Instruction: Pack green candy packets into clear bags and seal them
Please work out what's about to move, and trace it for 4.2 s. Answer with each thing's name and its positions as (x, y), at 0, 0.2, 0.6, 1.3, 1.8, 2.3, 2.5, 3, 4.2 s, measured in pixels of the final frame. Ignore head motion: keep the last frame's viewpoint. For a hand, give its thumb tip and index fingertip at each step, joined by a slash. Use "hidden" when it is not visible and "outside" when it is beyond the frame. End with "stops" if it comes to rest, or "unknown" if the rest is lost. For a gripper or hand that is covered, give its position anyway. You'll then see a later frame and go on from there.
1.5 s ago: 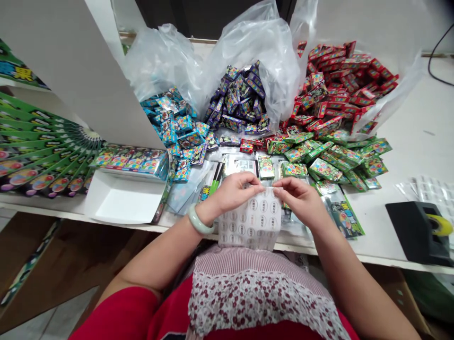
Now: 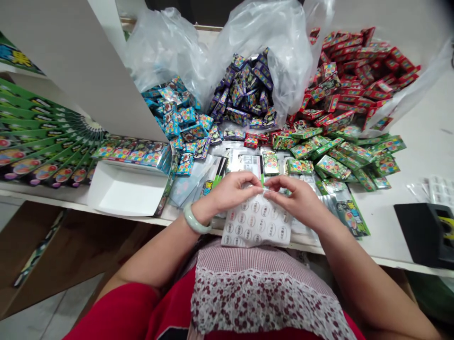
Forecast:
translucent sheet of oval stickers: (258, 219) (259, 215) (261, 219) (262, 216) (260, 216) (262, 218) (259, 219) (264, 222) (257, 206)
left hand: (261, 189)/(261, 192) (253, 186)/(255, 185) (254, 188)/(254, 193) (253, 185)/(253, 187) (251, 184)/(247, 190) (249, 187)/(249, 187) (247, 186)/(245, 189) (252, 190)/(251, 190) (242, 170)/(239, 172)
right hand: (266, 194)/(265, 189) (267, 191)/(265, 189) (265, 191)/(264, 190) (267, 190)/(269, 194) (268, 188)/(265, 190) (260, 188)/(259, 189) (259, 188)/(257, 186) (255, 189)/(255, 189) (287, 188)/(283, 176)

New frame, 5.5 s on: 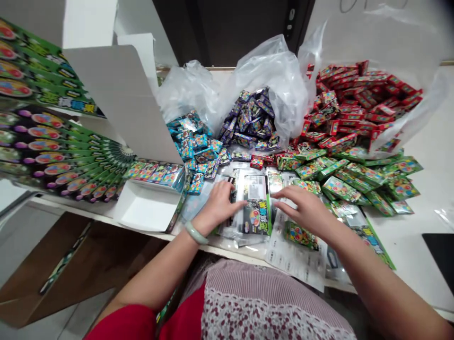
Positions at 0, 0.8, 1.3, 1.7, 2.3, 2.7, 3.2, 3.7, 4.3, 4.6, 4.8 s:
black and green candy box: (254, 203) (247, 205) (248, 207) (231, 202) (228, 196) (240, 196) (238, 209) (251, 237) (250, 249) (246, 249) (245, 250)
left hand: (242, 201)/(234, 193) (232, 195)/(231, 189) (237, 193)/(237, 187) (224, 192)/(232, 187) (220, 192)/(224, 183) (231, 199)/(236, 192) (228, 197)/(233, 192) (241, 207)/(238, 184) (240, 205)/(242, 194) (241, 206)/(241, 206) (243, 202)/(241, 202)
right hand: (275, 203)/(271, 200) (244, 187)/(245, 174) (247, 188)/(246, 173) (245, 192)/(245, 185) (253, 180)/(253, 161) (247, 197)/(250, 191) (244, 222)/(248, 216) (268, 215)/(281, 191) (269, 212)/(269, 199) (263, 215)/(266, 214) (259, 209)/(263, 210)

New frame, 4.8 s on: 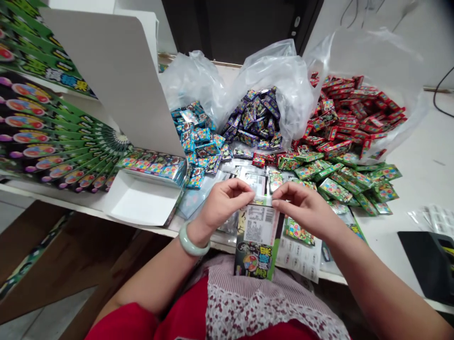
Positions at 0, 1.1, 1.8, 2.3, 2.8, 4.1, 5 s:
black and green candy box: (257, 242) (266, 235) (266, 232) (270, 237) (261, 237) hidden (234, 195)
green candy packet: hidden hidden hidden hidden hidden (318, 165) (263, 196)
left hand: (255, 196)/(253, 196) (256, 202)/(258, 202) (256, 199)/(259, 198) (267, 203)/(267, 204) (266, 202)/(263, 203) unknown
right hand: (270, 203)/(274, 204) (300, 208)/(294, 196) (321, 216)/(319, 218) (304, 204)/(304, 206) (266, 197)/(271, 201) (326, 167)/(318, 162) (272, 215)/(267, 178)

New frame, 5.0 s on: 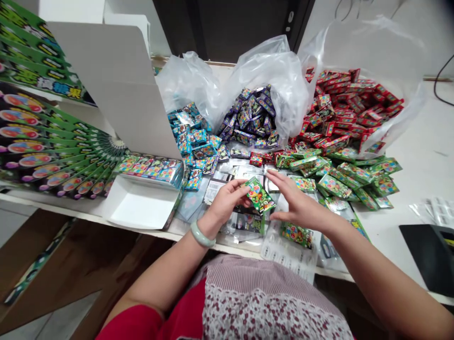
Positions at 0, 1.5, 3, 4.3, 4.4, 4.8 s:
black and green candy box: (231, 196) (242, 195) (229, 188) (237, 192) (239, 193) (241, 195)
green candy packet: (259, 195) (280, 206) hidden hidden hidden hidden
red candy packet: hidden hidden (333, 139) (277, 175) (271, 181) (262, 191)
left hand: (254, 189)/(252, 184) (242, 219)/(246, 180) (229, 202)/(227, 171) (235, 210)/(235, 175) (237, 212)/(238, 176) (237, 218)/(236, 179)
right hand: (269, 215)/(263, 178) (287, 220)/(269, 190) (332, 144)/(332, 141) (278, 190)/(273, 159) (276, 198)/(265, 170) (260, 213)/(255, 175)

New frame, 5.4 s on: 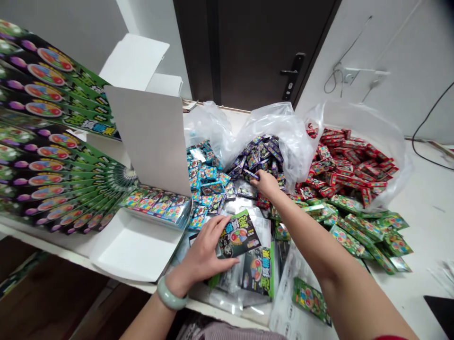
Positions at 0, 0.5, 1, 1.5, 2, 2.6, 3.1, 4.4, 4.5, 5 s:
black and green candy box: (236, 236) (232, 233) (238, 234) (247, 240) (244, 248) (220, 242) (235, 241) (256, 249) (257, 248) (255, 283)
purple candy packet: (251, 176) (283, 200) (283, 213) (283, 233) hidden hidden hidden hidden hidden hidden
blue candy packet: hidden hidden hidden hidden hidden (211, 183) (284, 211) (283, 249) (279, 248) hidden
left hand: (234, 258)/(232, 216) (233, 253)/(230, 215) (238, 253)/(237, 217) (245, 263)/(247, 221) (245, 275)/(243, 226) (223, 274)/(215, 225) (234, 265)/(231, 223) (251, 278)/(254, 229) (252, 277)/(254, 228) (250, 259)/(246, 235)
right hand: (251, 180)/(253, 175) (286, 207)/(281, 201) (285, 222)/(288, 204) (291, 253)/(279, 228) (272, 264)/(262, 233) (213, 186)/(215, 181) (298, 212)/(285, 209) (286, 268)/(269, 235) (282, 274)/(268, 232) (277, 254)/(282, 228)

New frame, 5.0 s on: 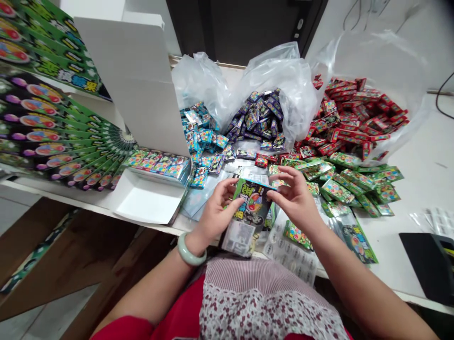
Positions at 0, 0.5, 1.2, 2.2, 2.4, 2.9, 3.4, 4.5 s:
black and green candy box: (246, 217) (244, 237) (239, 239) (244, 227) (246, 227) (249, 228) (248, 231) (161, 171)
left hand: (242, 201)/(238, 182) (234, 203)/(234, 202) (237, 204)/(234, 206) (234, 199)/(235, 197) (237, 198)/(237, 196) (242, 199)/(243, 197) (245, 202)/(246, 202) (142, 187)/(142, 168)
right hand: (266, 196)/(273, 175) (262, 205)/(262, 206) (250, 206)/(253, 209) (325, 205)/(319, 201) (324, 211)/(320, 207) (334, 207)/(329, 216) (252, 197)/(256, 199) (254, 189)/(252, 189)

